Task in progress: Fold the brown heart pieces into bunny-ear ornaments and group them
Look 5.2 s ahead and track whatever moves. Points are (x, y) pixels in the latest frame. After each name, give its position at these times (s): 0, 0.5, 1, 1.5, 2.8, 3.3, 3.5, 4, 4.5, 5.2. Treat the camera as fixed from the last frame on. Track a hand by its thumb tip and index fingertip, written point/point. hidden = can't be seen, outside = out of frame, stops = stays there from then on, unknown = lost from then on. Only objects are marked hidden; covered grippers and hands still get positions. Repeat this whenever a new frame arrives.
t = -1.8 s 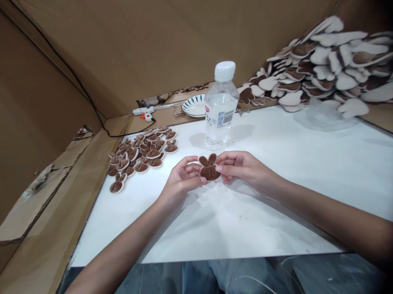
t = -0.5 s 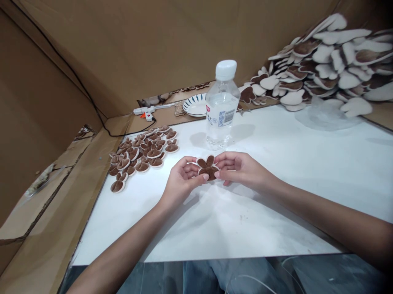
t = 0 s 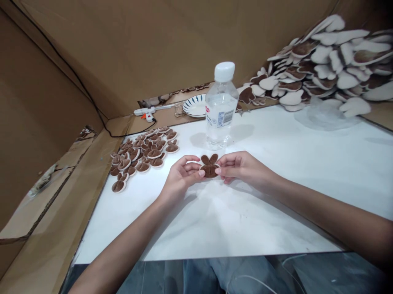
brown bunny-ear ornament: (209, 167) (208, 166) (196, 159) (158, 169) hidden hidden (124, 190) stops
clear plastic water bottle: hidden hidden hidden hidden hidden hidden hidden outside (240, 213) (246, 213)
white bottle cap: hidden hidden hidden hidden hidden hidden hidden hidden (250, 152) (269, 154)
left hand: (206, 172)/(199, 161) (202, 167)/(198, 160) (191, 163)/(183, 154) (152, 176)/(145, 171) (141, 196)/(135, 181) (138, 196)/(133, 181) (135, 199)/(130, 184) (253, 232)/(225, 182) (263, 205)/(225, 166) (265, 220)/(240, 166)
right hand: (214, 172)/(215, 171) (215, 168)/(215, 168) (219, 159)/(216, 160) (220, 161)/(218, 162) unknown

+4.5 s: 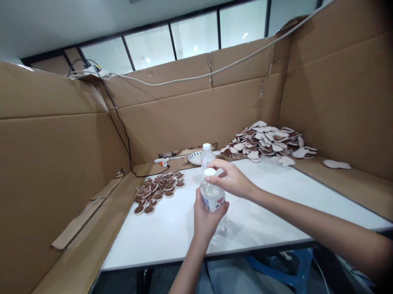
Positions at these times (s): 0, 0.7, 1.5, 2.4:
white bottle cap: (210, 172) (213, 172) (212, 172) (237, 202)
left hand: (227, 203)/(209, 185) (228, 210)/(218, 187) stops
right hand: (204, 178)/(208, 174) (209, 177)/(209, 179) (211, 179)/(204, 176) (237, 206)/(234, 195)

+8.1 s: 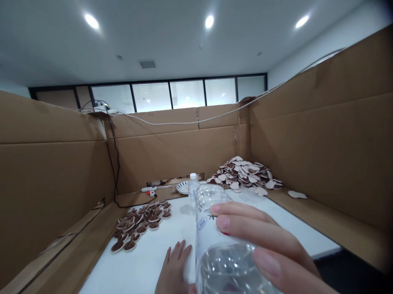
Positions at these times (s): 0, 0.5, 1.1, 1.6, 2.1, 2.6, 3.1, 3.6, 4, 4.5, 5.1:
clear plastic water bottle: (224, 241) (194, 228) (190, 229) (188, 233) stops
white bottle cap: hidden hidden (220, 228) (214, 228) (204, 204) (192, 192) (185, 198) (186, 198) stops
right hand: (197, 253)/(203, 258) (184, 228)/(191, 197) (179, 228)/(186, 206) (213, 238)/(211, 221) (201, 207)/(203, 204) (190, 193)/(193, 191) (187, 198)/(185, 198) stops

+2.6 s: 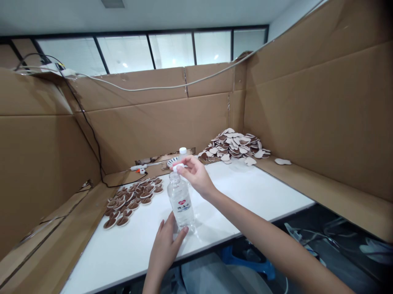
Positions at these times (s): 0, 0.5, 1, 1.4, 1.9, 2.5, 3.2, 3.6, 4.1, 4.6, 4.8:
clear plastic water bottle: (181, 203) (180, 204) (180, 204) (181, 204) (180, 205) (180, 204) (181, 204) (181, 206) (182, 204) (219, 177) (253, 162)
white bottle cap: (178, 167) (171, 175) (172, 175) (172, 176) (172, 178) (173, 178) (173, 176) (174, 177) (175, 175) (222, 150) (256, 138)
right hand: (177, 169)/(180, 166) (173, 174)/(172, 175) (172, 175)/(170, 174) (173, 175)/(169, 177) (176, 173)/(169, 176) (175, 176)/(171, 177) (172, 176)/(168, 177) (169, 179)/(171, 177) (172, 176)/(172, 174) (218, 148)/(219, 151) (249, 136)/(254, 138)

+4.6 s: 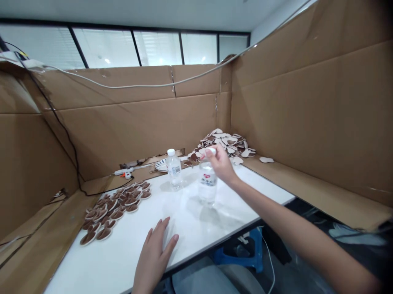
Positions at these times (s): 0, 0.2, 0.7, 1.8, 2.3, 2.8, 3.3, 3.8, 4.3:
clear plastic water bottle: (208, 179) (241, 162) (276, 155) (273, 157) (273, 157) (273, 157) hidden hidden hidden
white bottle cap: (211, 152) (243, 139) (282, 132) (281, 133) hidden hidden hidden hidden hidden
left hand: (174, 235)/(169, 221) (175, 236)/(169, 221) (179, 238)/(171, 220) (183, 242)/(173, 222) (174, 245)/(175, 229) unknown
right hand: (207, 149)/(208, 152) (236, 137)/(241, 138) (276, 130)/(284, 129) (234, 184)/(232, 176) (226, 204)/(218, 191) (227, 205)/(219, 191) (196, 172)/(193, 170) (192, 167)/(189, 166) (187, 165)/(189, 162)

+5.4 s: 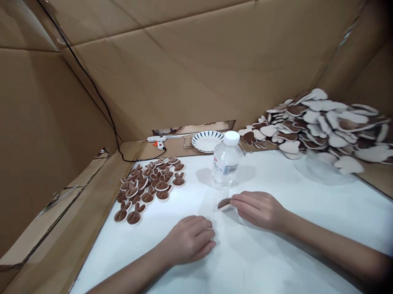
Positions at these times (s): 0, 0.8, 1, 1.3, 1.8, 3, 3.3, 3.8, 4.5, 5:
brown heart piece: (225, 203) (222, 225) (224, 225) (223, 224) (227, 231) (222, 226) stops
left hand: (211, 242)/(213, 238) (218, 238)/(220, 226) (220, 237)/(224, 228) (222, 236)/(225, 228) (218, 244)/(225, 240) (219, 235)/(222, 235) (219, 235)/(221, 236) (218, 235)/(220, 236) (224, 235)/(219, 235) (222, 233)/(218, 235)
right hand: (241, 209)/(230, 208) (238, 234)/(232, 234) (231, 230)/(225, 225) (231, 230)/(224, 227) (228, 240)/(219, 226) (231, 236)/(223, 235) (232, 236)/(224, 235) (232, 236)/(224, 234) (229, 234)/(225, 232) (230, 234)/(228, 231)

